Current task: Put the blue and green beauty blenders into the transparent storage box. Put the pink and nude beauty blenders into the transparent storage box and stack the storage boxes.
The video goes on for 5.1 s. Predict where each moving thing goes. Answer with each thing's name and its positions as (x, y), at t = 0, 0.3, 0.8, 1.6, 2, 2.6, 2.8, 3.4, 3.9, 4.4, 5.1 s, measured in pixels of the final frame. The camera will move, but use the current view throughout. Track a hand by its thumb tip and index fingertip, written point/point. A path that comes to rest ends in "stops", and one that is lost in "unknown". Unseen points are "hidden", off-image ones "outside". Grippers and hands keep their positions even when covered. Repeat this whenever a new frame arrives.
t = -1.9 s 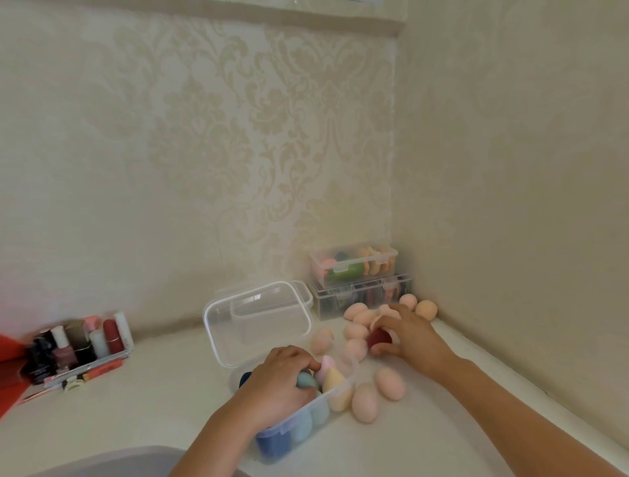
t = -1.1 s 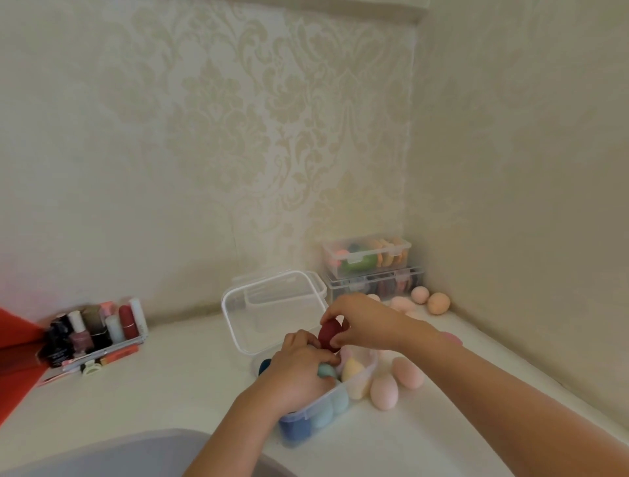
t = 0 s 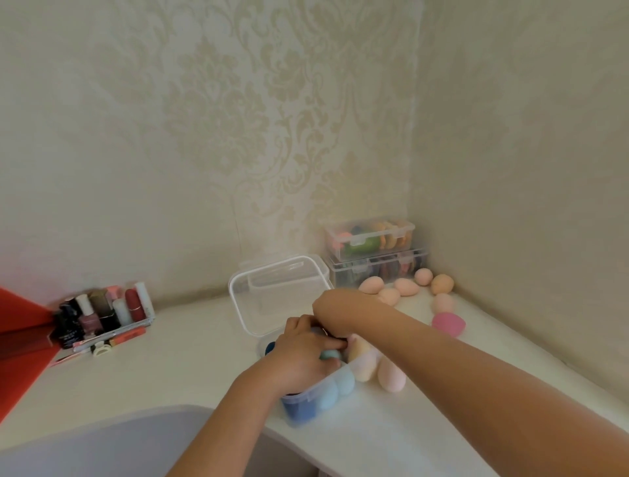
dark red beauty blender: (335, 331) (333, 330) (331, 328) (321, 331) (317, 333) hidden hidden hidden hidden hidden hidden
transparent lidded box of blue and green blenders: (320, 380) (320, 380) (315, 368) (308, 371) (304, 367) (299, 369) (296, 366) (275, 355) (219, 327) (182, 317) (293, 289)
transparent lidded box for pink blenders: (288, 287) (288, 287) (288, 287) (288, 287) (288, 287) (288, 287) (288, 287) (288, 287) (289, 282) (279, 316) (299, 345)
left hand: (340, 351)/(356, 345) (350, 342)/(351, 331) (249, 282)/(232, 289) (227, 282)/(251, 286) (231, 280)/(258, 289) (313, 366)/(275, 312) (303, 403)/(274, 311) (273, 385)/(250, 307) (232, 348)/(186, 307) (200, 316)/(181, 312) (289, 306)/(286, 275)
right hand: (329, 323)/(338, 328) (329, 323)/(332, 319) (338, 298)/(332, 304) (303, 329)/(324, 321) (300, 324)/(318, 321) (312, 356)/(286, 323) (321, 381)/(287, 321) (292, 354)/(272, 319) (302, 295)/(281, 265) (308, 317)/(269, 291) (325, 356)/(301, 316)

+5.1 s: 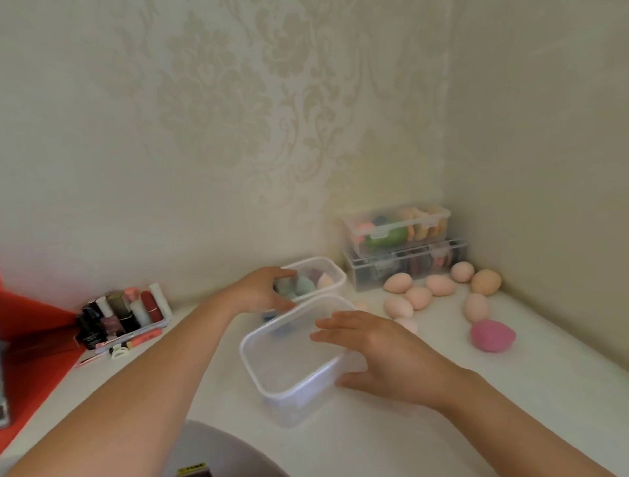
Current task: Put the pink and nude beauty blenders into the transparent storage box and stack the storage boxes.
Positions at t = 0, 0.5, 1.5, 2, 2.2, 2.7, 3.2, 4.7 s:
transparent lidded box of blue and green blenders: (304, 290) (312, 280) (305, 285) stops
transparent lidded box for pink blenders: (303, 360) (310, 355) (284, 375) (287, 383) (281, 380) (290, 372) (292, 383) (304, 403)
light pink beauty blender: (406, 326) (406, 326) (406, 326) hidden hidden hidden (399, 333) (271, 371)
left hand: (299, 310)/(297, 274) (307, 294)/(302, 268) (275, 378)/(275, 373) (267, 320)/(266, 319) (239, 245)/(243, 245) (231, 290)/(228, 277) (258, 372)/(279, 349) (277, 386)/(275, 342)
right hand: (332, 375)/(304, 328) (338, 367)/(309, 324) (336, 395)/(318, 336) (329, 365)/(339, 316) (331, 373)/(341, 358) (333, 376)/(344, 362) (397, 323)/(398, 313) (299, 373)/(266, 369)

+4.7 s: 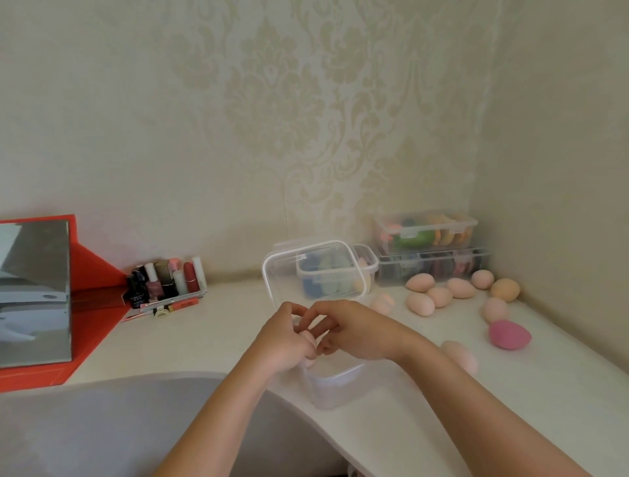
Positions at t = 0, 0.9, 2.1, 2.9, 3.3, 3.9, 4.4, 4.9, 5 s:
transparent lidded box for pink blenders: (339, 366) (350, 355) (354, 365) (361, 358) (359, 360) (357, 362) (356, 362) (346, 353) (347, 352)
light pink beauty blender: (459, 357) (399, 293) (318, 358) (319, 360) (319, 361) (311, 340) (314, 339) (300, 346) (300, 345)
light pink beauty blender: (435, 381) (435, 381) hidden (446, 360) (359, 326) (335, 374) (339, 383) (362, 374) (362, 374)
peach beauty blender: (381, 303) (381, 303) (381, 303) (381, 303) (381, 303) (381, 303) (381, 303) (369, 311) (366, 313)
left hand: (311, 353)/(310, 316) (311, 349)/(311, 314) (324, 363)/(324, 311) (322, 362)/(324, 313) (322, 361)/(323, 313) (309, 358)/(324, 313) (318, 359)/(324, 313) (311, 362)/(310, 316) (311, 361)/(310, 315)
right hand: (333, 343)/(305, 336) (395, 304)/(389, 288) (342, 344)/(319, 333) (429, 355)/(439, 347) (352, 328)/(340, 311) (319, 364)/(327, 353) (330, 362)/(325, 369) (373, 311)/(358, 306) (379, 314)/(367, 307)

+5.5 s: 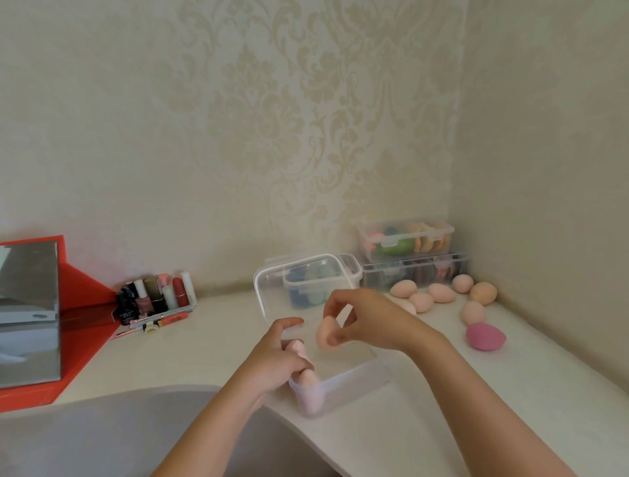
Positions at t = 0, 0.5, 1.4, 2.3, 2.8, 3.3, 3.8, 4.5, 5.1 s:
transparent lidded box for pink blenders: (337, 365) (353, 370) (350, 361) (346, 351) (345, 357) (351, 356) (360, 348) (360, 345) (357, 353)
light pink beauty blender: (297, 352) (317, 345) hidden hidden hidden hidden hidden hidden hidden
peach beauty blender: (328, 332) (339, 345) hidden (328, 339) hidden hidden hidden hidden hidden
nude pink beauty blender: (406, 307) (406, 307) hidden (413, 297) (335, 341) (338, 341) (347, 340) (345, 337) hidden
nude pink beauty blender: (403, 289) (403, 289) (403, 289) (403, 289) (403, 289) (403, 289) (400, 280) (396, 268) (351, 348)
left hand: (313, 366)/(305, 320) (342, 357)/(320, 312) (333, 359)/(341, 363) (325, 352)/(329, 359) (322, 355)/(328, 364) (330, 353)/(335, 363) (334, 343)/(352, 352) (337, 343)/(356, 351) (338, 337)/(355, 342)
right hand: (330, 341)/(326, 321) (347, 339)/(334, 333) (388, 282)/(370, 282) (415, 297)/(413, 285) (337, 354)/(330, 317) (345, 355)/(340, 332) (355, 316)/(357, 308) (390, 274)/(395, 266) (353, 359)/(348, 349)

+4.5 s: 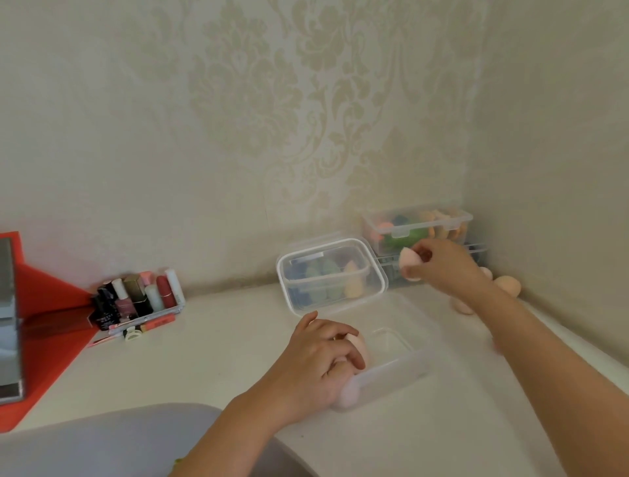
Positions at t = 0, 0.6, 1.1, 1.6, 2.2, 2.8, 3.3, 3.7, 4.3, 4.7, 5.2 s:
transparent lidded box for pink blenders: (374, 358) (369, 366) (369, 365) (369, 365) (373, 361) (370, 363) (380, 371) stops
nude pink beauty blender: (411, 264) (366, 366) (379, 387) (386, 392) (405, 399) stops
nude pink beauty blender: (462, 305) (462, 305) (462, 305) hidden hidden (387, 304) (384, 335) (390, 335) (399, 343) (398, 344) hidden
nude pink beauty blender: (500, 312) (500, 312) (500, 312) (500, 312) (500, 312) (500, 312) (500, 312) (500, 312) (465, 319) (438, 324) (400, 332)
left hand: (347, 359)/(368, 362) (348, 349)/(366, 351) (354, 357)/(365, 342) (360, 348)/(369, 356) (363, 349)/(363, 362) (365, 351)/(373, 365) (374, 357)/(382, 374) (378, 357)/(392, 369) stops
right hand: (403, 269)/(409, 260) (365, 372)/(359, 361) (383, 356)/(363, 368) (397, 354)/(372, 369) (465, 297)/(453, 288) (381, 322)/(361, 290) (380, 337)/(367, 326) (380, 336)/(374, 320) (474, 303)/(485, 287) (465, 286)/(474, 272) (394, 348)/(381, 318)

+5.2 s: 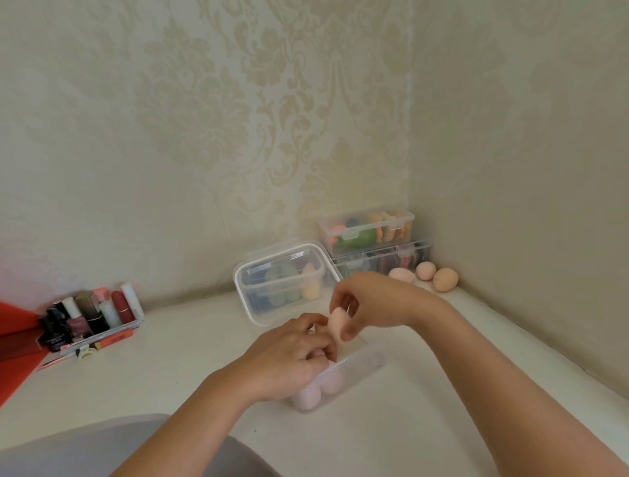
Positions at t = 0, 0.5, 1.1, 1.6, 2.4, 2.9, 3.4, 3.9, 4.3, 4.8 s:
transparent lidded box for pink blenders: (331, 361) (331, 362) (338, 352) stops
nude pink beauty blender: (340, 324) (336, 343) (344, 333) (345, 334) hidden hidden hidden hidden hidden hidden
nude pink beauty blender: (402, 275) (402, 275) (403, 285) (394, 266) (358, 340) (363, 354) stops
light pink beauty blender: (426, 270) (426, 270) (426, 270) (426, 270) (426, 270) (426, 270) (426, 270) (426, 270) (408, 261) (357, 273)
left hand: (327, 353)/(338, 361) (327, 353)/(354, 346) (336, 342)/(363, 344) (339, 342)/(361, 346) (339, 344)/(363, 344) (339, 346)/(357, 344) (352, 330)/(354, 320) (354, 332)/(358, 326) stops
right hand: (340, 340)/(329, 314) (342, 340)/(325, 333) (414, 286)/(409, 273) (388, 267)/(397, 253) (356, 344)/(346, 334) (353, 346)/(353, 321) (359, 340)/(351, 336) (408, 284)/(408, 263) (408, 263)/(413, 265) (349, 282)/(353, 264)

